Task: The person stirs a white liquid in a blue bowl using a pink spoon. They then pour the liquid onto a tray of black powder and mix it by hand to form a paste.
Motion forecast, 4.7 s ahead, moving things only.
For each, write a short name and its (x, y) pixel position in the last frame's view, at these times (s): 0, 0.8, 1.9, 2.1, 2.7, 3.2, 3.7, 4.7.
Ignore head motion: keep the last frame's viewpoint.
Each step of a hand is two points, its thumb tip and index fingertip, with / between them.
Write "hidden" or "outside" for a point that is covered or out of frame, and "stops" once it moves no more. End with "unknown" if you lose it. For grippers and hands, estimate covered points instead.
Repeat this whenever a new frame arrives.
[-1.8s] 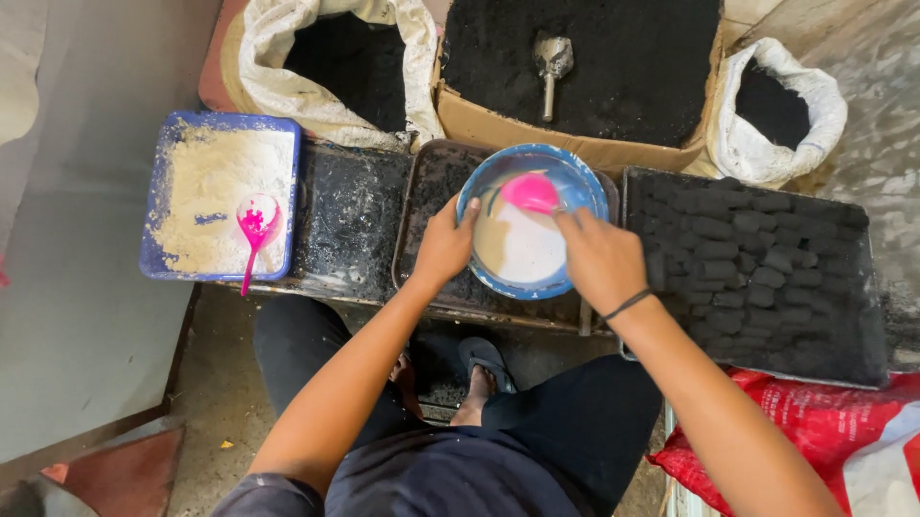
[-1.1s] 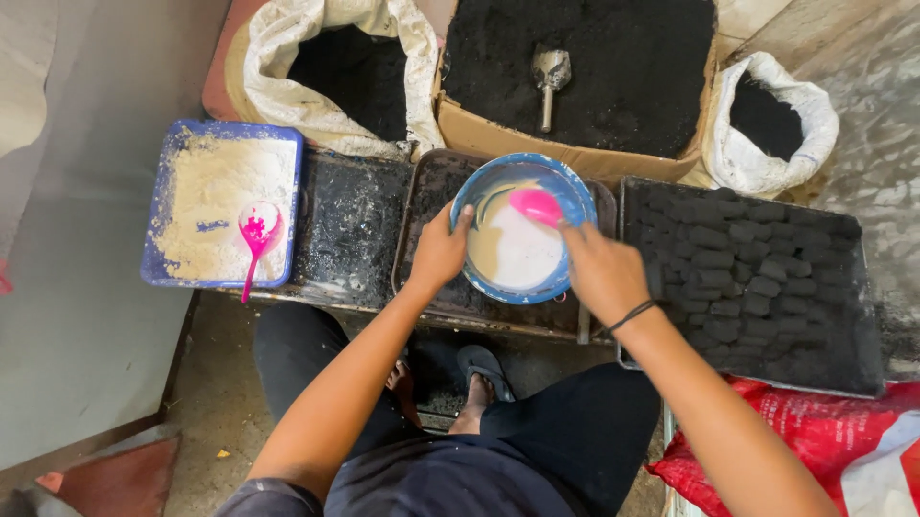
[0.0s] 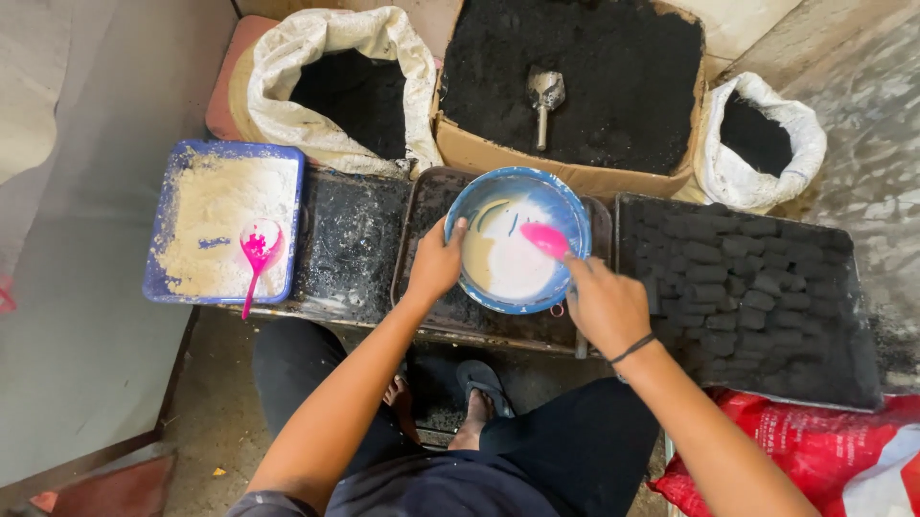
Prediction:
blue plastic bowl: (517, 240) (516, 240) (521, 252) (521, 251) (519, 244) (510, 250) (504, 252) (516, 244)
pink plastic spoon: (552, 244) (517, 266) (556, 275) (537, 280) (514, 260) (560, 222) (574, 202) (527, 259)
left hand: (467, 218)/(460, 213) (466, 217)/(459, 212) (472, 223)/(465, 218) (471, 221)/(463, 217) (473, 226)/(463, 217) (463, 227)/(454, 226) (456, 231)/(449, 231) (468, 223)/(459, 216)
right hand: (573, 291)/(566, 269) (545, 300)/(536, 280) (586, 279)/(579, 276) (565, 290)/(559, 286) (545, 273)/(532, 268) (605, 242)/(593, 237) (621, 232)/(613, 216) (559, 302)/(549, 282)

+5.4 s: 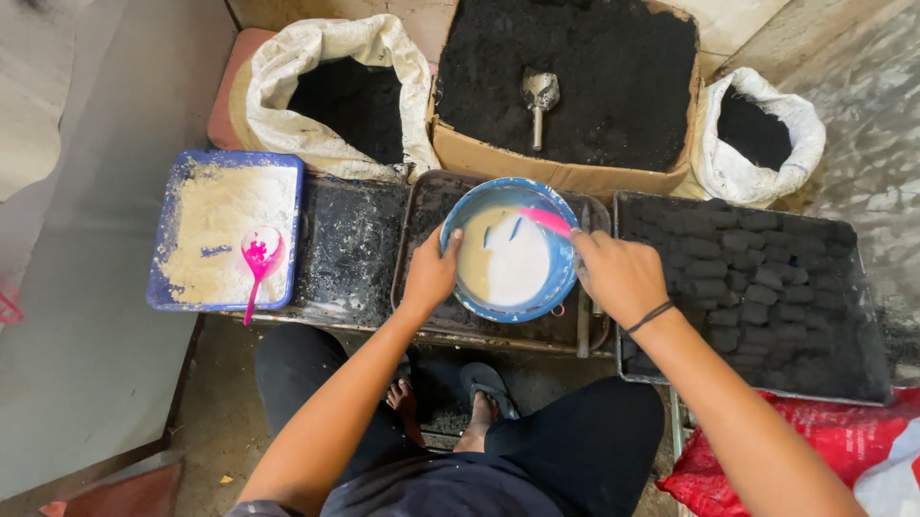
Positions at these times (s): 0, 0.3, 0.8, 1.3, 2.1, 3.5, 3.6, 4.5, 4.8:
blue plastic bowl: (510, 250) (509, 251) (517, 248) (502, 241) (490, 247) (514, 243) (512, 242) (518, 237) (530, 230)
pink plastic spoon: (553, 224) (552, 264) (516, 279) (523, 241) (545, 209) (522, 242) (512, 264) (551, 263) (533, 266)
left hand: (463, 230)/(457, 220) (462, 227)/(455, 219) (469, 234)/(461, 218) (453, 224)/(448, 222) (443, 228)/(435, 229) (465, 221)/(458, 216) (464, 217)/(455, 214) (470, 212)/(463, 209) (480, 211)/(470, 203)
right hand: (587, 268)/(579, 249) (584, 273)/(580, 269) (533, 287)/(527, 284) (561, 254)/(553, 251) (587, 256)/(576, 232) (552, 288)/(543, 270) (543, 310)/(532, 290) (577, 271)/(569, 262) (548, 278)/(541, 273)

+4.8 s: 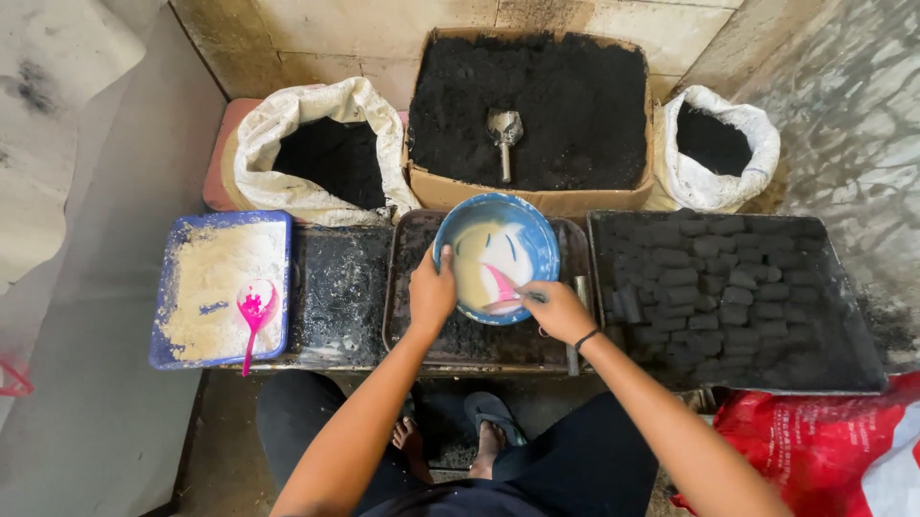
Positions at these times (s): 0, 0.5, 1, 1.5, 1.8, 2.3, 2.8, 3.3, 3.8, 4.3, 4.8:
blue plastic bowl: (496, 258) (489, 250) (479, 266) (484, 270) (482, 266) (492, 270) (484, 272) (485, 274) (489, 272) (488, 266) (485, 278)
pink plastic spoon: (506, 292) (508, 247) (519, 216) (498, 244) (472, 299) (471, 276) (504, 251) (517, 244) (522, 291) (489, 293) (506, 261)
left hand: (446, 246)/(439, 240) (443, 243)/(435, 239) (432, 254)/(426, 253) (437, 255)/(431, 253) (436, 252)/(431, 249) (447, 253)/(441, 250) (439, 256)/(437, 252) (443, 258)/(440, 251) (442, 254)/(440, 248) (445, 257)/(435, 245) (438, 264)/(436, 268)
right hand: (520, 301)/(515, 297) (537, 259)/(532, 254) (553, 239)/(551, 224) (526, 279)/(515, 258) (504, 328)/(492, 312) (501, 305)/(488, 297) (534, 287)/(524, 271) (544, 277)/(538, 262) (549, 297)/(549, 297) (516, 299)/(511, 298) (541, 268)/(536, 264)

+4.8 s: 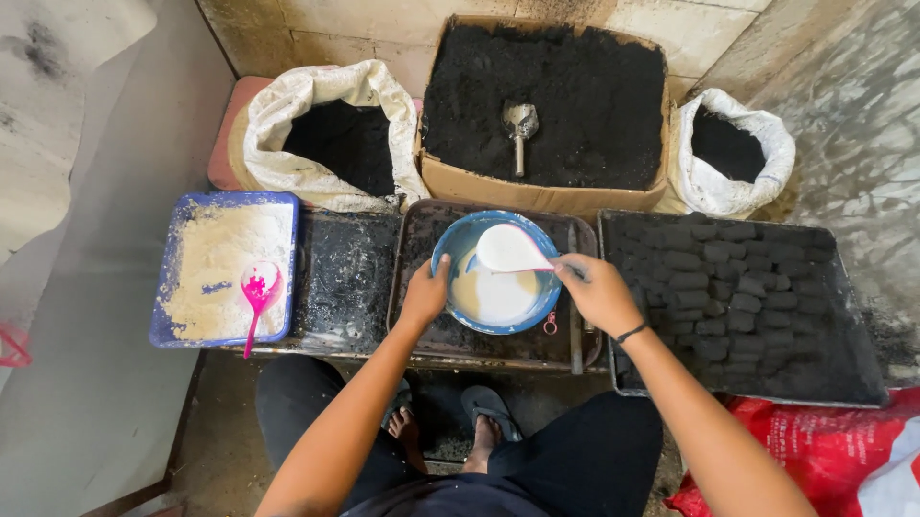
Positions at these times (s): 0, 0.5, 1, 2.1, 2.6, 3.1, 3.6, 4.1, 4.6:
pink plastic spoon: (522, 254) (541, 231) (514, 293) (511, 288) (537, 264) (501, 299) (497, 267) (528, 237) (495, 248)
left hand: (452, 254)/(447, 258) (444, 262)/(442, 266) (448, 254)/(440, 253) (463, 249)/(456, 243) (456, 250)/(449, 244) (457, 251)/(450, 238) (444, 246)/(439, 243) (437, 253)/(433, 254) (447, 254)/(442, 253)
right hand: (558, 263)/(551, 259) (579, 253)/(572, 238) (547, 318)/(535, 300) (537, 328)/(528, 309) (562, 292)/(557, 282) (521, 308)/(515, 304) (529, 285)/(522, 283) (557, 263)/(550, 247) (521, 285)/(512, 268)

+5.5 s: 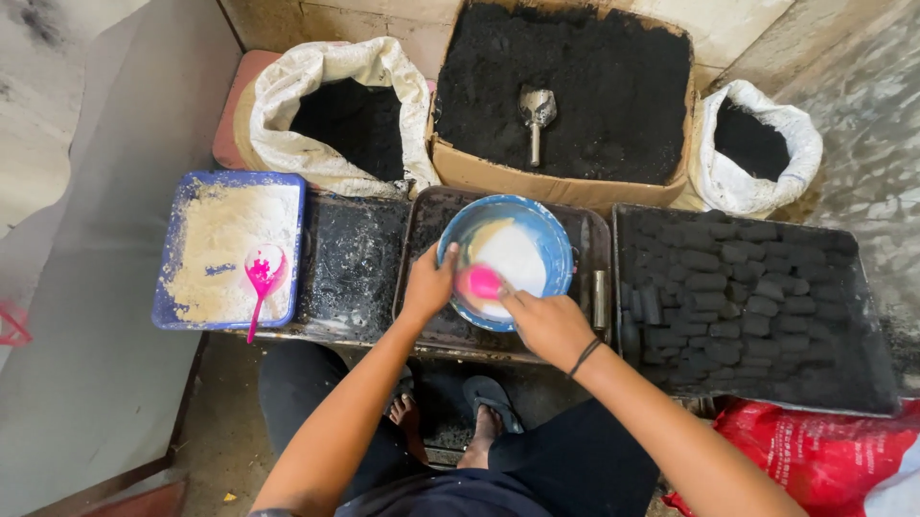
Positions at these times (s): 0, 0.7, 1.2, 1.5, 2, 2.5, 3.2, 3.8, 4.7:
blue plastic bowl: (505, 263) (498, 262) (500, 262) (501, 261) (505, 259) (506, 254) (493, 255) (506, 249) (496, 240)
pink plastic spoon: (489, 284) (498, 297) (511, 294) (542, 243) (520, 290) (504, 272) (527, 250) (551, 245) (510, 270)
left hand: (461, 246)/(458, 241) (453, 244)/(447, 238) (455, 244)/(450, 239) (456, 242)/(449, 237) (458, 239)/(453, 230) (459, 242)/(452, 232) (451, 240)/(443, 234) (463, 226)/(457, 214) (450, 233)/(440, 226)
right hand: (517, 314)/(504, 303) (525, 335)/(515, 313) (535, 328)/(526, 308) (565, 280)/(558, 262) (546, 305)/(541, 296) (536, 285)/(531, 285) (553, 286)/(551, 271) (586, 268)/(578, 258) (538, 284)/(544, 290)

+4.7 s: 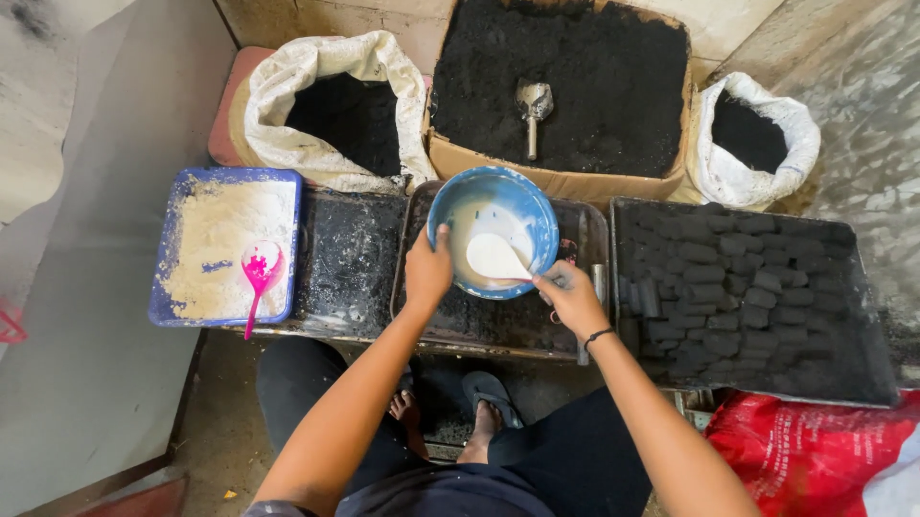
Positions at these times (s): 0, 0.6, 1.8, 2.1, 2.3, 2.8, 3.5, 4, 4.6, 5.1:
blue plastic bowl: (493, 233) (468, 225) (421, 211) (425, 208) (426, 206) (461, 221) (497, 239) (500, 242) (431, 226) (406, 220)
pink plastic spoon: (507, 263) (522, 241) (555, 224) (554, 234) (551, 231) (521, 224) (517, 264) (494, 256) (561, 224) (552, 227)
left hand: (447, 225)/(437, 219) (425, 229)/(416, 234) (379, 221)/(377, 226) (383, 220)/(380, 225) (384, 217)/(383, 221) (417, 223)/(410, 220) (450, 226)/(442, 212) (455, 232)/(445, 220) (391, 232)/(381, 232) (362, 232)/(356, 237)
right hand: (536, 276)/(542, 282) (551, 257)/(556, 265) (583, 253)/(588, 247) (578, 268)/(585, 257) (575, 268)/(582, 258) (547, 254)/(547, 240) (544, 276)/(542, 269) (524, 270)/(517, 264) (598, 248)/(591, 240) (585, 248)/(580, 239)

